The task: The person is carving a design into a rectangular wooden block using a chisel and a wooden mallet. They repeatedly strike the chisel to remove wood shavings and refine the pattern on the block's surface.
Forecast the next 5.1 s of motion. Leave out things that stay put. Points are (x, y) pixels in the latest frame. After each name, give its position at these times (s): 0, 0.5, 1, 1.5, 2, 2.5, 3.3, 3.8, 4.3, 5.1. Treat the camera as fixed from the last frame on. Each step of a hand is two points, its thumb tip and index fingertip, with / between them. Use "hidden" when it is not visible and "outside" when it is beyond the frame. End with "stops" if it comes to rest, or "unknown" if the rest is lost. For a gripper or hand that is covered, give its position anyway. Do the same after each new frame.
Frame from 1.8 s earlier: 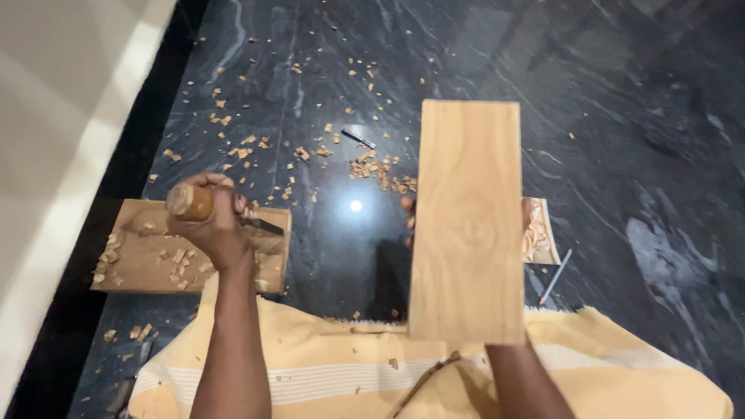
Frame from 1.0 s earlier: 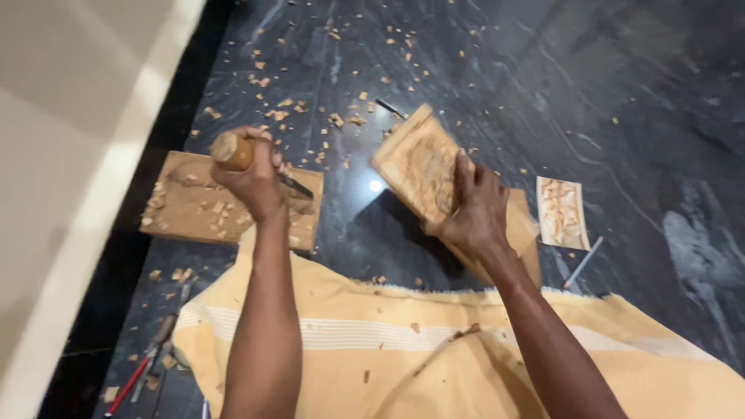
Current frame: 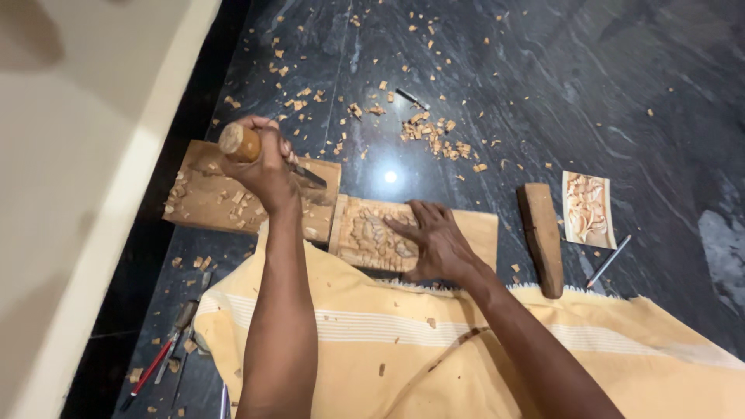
light wooden block with carved design: (414, 237) (414, 235) (420, 237) (419, 232) (421, 227) (418, 226) (438, 204) (456, 192) (422, 203) (428, 206)
chisel with round wooden handle: (271, 157) (311, 151) (310, 164) (302, 159) (281, 158) (283, 157) (201, 164) (260, 159) (265, 156) (253, 161)
wooden club mallet: (542, 237) (542, 237) (541, 240) (549, 224) stops
left hand: (271, 127)/(263, 126) (324, 121)/(319, 116) (320, 128)/(315, 130) (308, 123)/(304, 128) (277, 115)/(276, 125) (279, 114)/(281, 125) (144, 129)/(171, 137) (230, 118)/(241, 129) (244, 115)/(245, 125) (226, 117)/(237, 133)
right hand: (407, 281)/(386, 218) (407, 283)/(395, 208) (527, 271)/(552, 262) (424, 273)/(448, 206) (399, 272)/(389, 199) (379, 273)/(388, 199) (420, 189)/(418, 175) (425, 200)/(429, 155) (392, 261)/(411, 203) (440, 228)/(480, 190)

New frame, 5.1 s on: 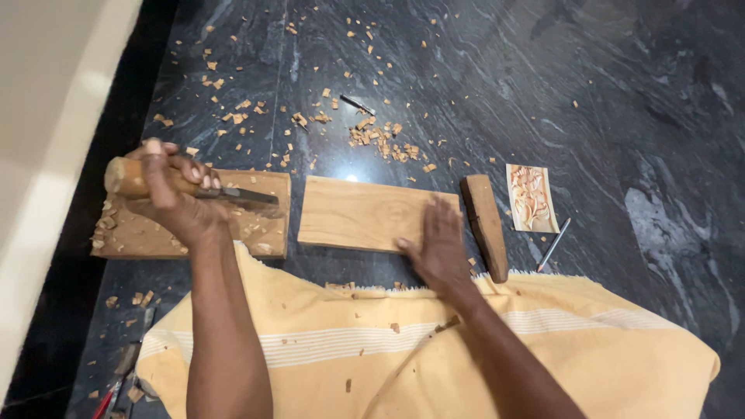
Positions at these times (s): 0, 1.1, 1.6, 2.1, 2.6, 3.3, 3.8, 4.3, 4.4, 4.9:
light wooden block with carved design: (381, 216) (386, 201) (398, 273) (394, 184) (383, 224) (380, 235) (386, 238) stops
chisel with round wooden handle: (189, 186) (204, 186) (200, 188) (201, 183) (204, 185) (250, 183) (270, 168) (272, 173) (271, 173) (276, 162)
left hand: (153, 142)/(168, 157) (170, 142)/(179, 154) (170, 143)/(174, 155) (170, 143)/(181, 158) (171, 140)/(178, 153) (252, 137)/(244, 144) (279, 129)/(274, 130) (279, 143)/(277, 142) (279, 144)/(277, 143) (288, 138)/(290, 133)
right hand: (396, 235)/(431, 195) (400, 191)/(380, 180) (400, 283)/(387, 255) (396, 187)/(382, 172) (376, 272)/(384, 191) (382, 261)/(406, 183) (480, 271)/(502, 253) (474, 271)/(495, 253) (473, 271)/(494, 254) (479, 262)/(481, 254)

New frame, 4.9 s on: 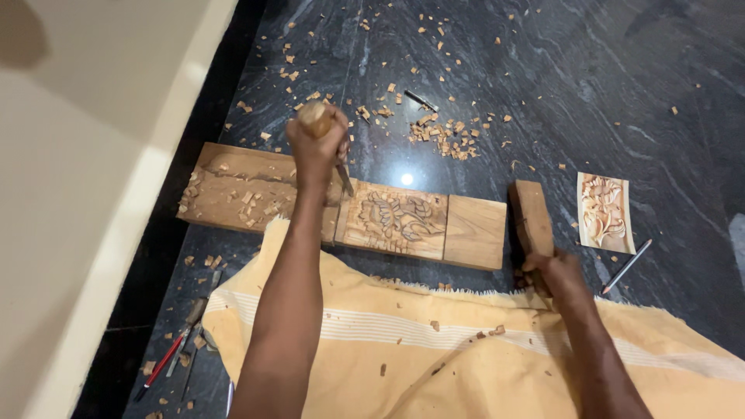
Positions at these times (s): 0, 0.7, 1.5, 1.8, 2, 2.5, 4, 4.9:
chisel with round wooden handle: (327, 144) (345, 139) (325, 142) (326, 145) (326, 145) (336, 139) (323, 143) (330, 135)
wooden club mallet: (534, 233) (364, 96) (510, 197) (508, 214) (500, 218) hidden (492, 205) (702, 109)
left hand: (340, 123)/(342, 118) (369, 130)/(366, 127) (339, 126)/(338, 121) (338, 123)/(335, 120) (339, 126)/(335, 123) (358, 129)/(356, 126) (334, 121)/(332, 117) (348, 115)/(345, 113)
right hand: (525, 263)/(528, 255) (431, 109)/(424, 96) (478, 235)/(507, 220) (477, 254)/(494, 247) (473, 256)/(491, 250) (595, 84)/(641, 38) (465, 244)/(493, 233) (574, 159)/(596, 139)

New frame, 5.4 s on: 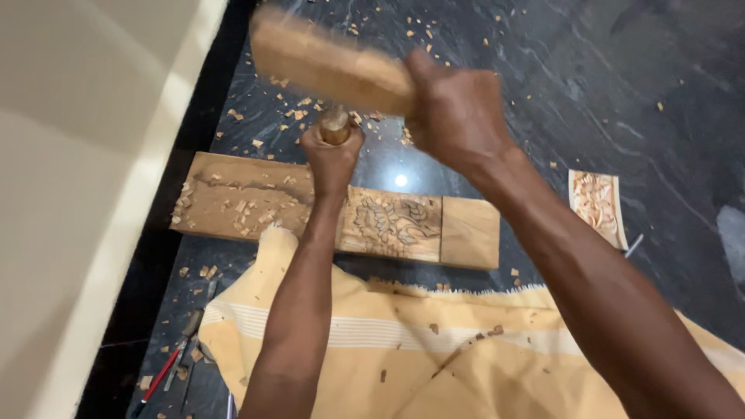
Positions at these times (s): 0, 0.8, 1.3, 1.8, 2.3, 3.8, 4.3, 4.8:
chisel with round wooden handle: (336, 135) (321, 143) (326, 146) (328, 144) (341, 135) (324, 143) (325, 148) (334, 129)
wooden club mallet: (349, 72) (516, 213) (519, 217) (519, 217) hidden (488, 206) (484, 207) (638, 108)
left hand: (361, 127)/(358, 121) (331, 123)/(330, 119) (336, 122)/(332, 118) (340, 117)/(338, 114) (358, 122)/(358, 122) (336, 122)/(331, 117) (337, 128)/(333, 121) (352, 109)/(349, 111)
right hand: (425, 93)/(427, 65) (491, 250)/(520, 237) (491, 248)/(508, 247) (492, 248)/(508, 247) (556, 78)/(586, 52) (471, 247)/(502, 230) (468, 247)/(499, 233) (564, 180)/(585, 161)

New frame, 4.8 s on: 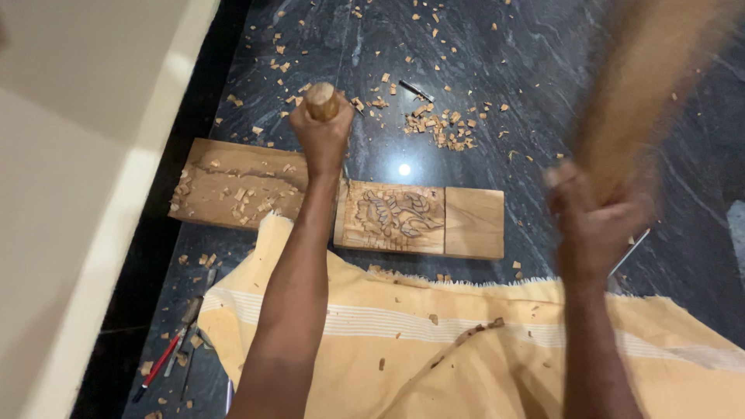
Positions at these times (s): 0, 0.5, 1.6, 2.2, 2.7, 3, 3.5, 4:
chisel with round wooden handle: (328, 121) (342, 120) (316, 132) (330, 132) (339, 123) (341, 120) (338, 123) (318, 128)
wooden club mallet: (634, 99) (377, 89) (478, 204) (499, 183) (353, 79) (384, 62) (434, 34) (450, 86)
left hand: (346, 100)/(344, 102) (366, 115)/(360, 108) (331, 112)/(327, 108) (345, 115)/(340, 109) (359, 113)/(355, 105) (360, 114)/(357, 112) (360, 118)/(355, 114) (337, 112)/(332, 108)
right hand: (560, 172)/(581, 153) (440, 95)/(439, 83) (461, 243)/(488, 233) (473, 227)/(502, 203) (422, 86)/(417, 65) (471, 35)/(479, 18) (435, 90)/(423, 84) (458, 155)/(487, 114)

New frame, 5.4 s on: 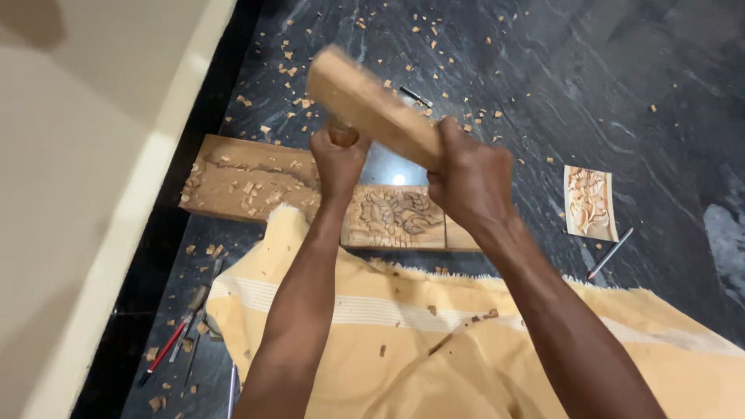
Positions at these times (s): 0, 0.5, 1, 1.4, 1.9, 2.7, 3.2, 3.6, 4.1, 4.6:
chisel with round wooden handle: (342, 137) (333, 138) (412, 147) (428, 173) (421, 167) (427, 168) (425, 170) (420, 171) (427, 176) (419, 172)
wooden club mallet: (387, 116) (567, 91) (590, 250) (595, 255) (500, 168) (563, 189) (541, 162) (519, 183) (656, 200) (550, 156)
left hand: (371, 121)/(360, 127) (354, 123)/(349, 120) (449, 135)/(444, 116) (457, 170)/(457, 155) (450, 164)/(452, 152) (454, 166)/(460, 149) (449, 168)/(452, 149) (444, 169)/(450, 157) (457, 171)/(461, 159) (457, 170)/(452, 155)
right hand: (438, 152)/(441, 129) (482, 165)/(533, 135) (539, 281)/(559, 279) (542, 281)/(559, 280) (498, 201)/(517, 187) (515, 223)/(540, 214) (503, 200)/(521, 197) (491, 220)/(516, 198) (588, 216)/(624, 213) (496, 198)/(509, 197)

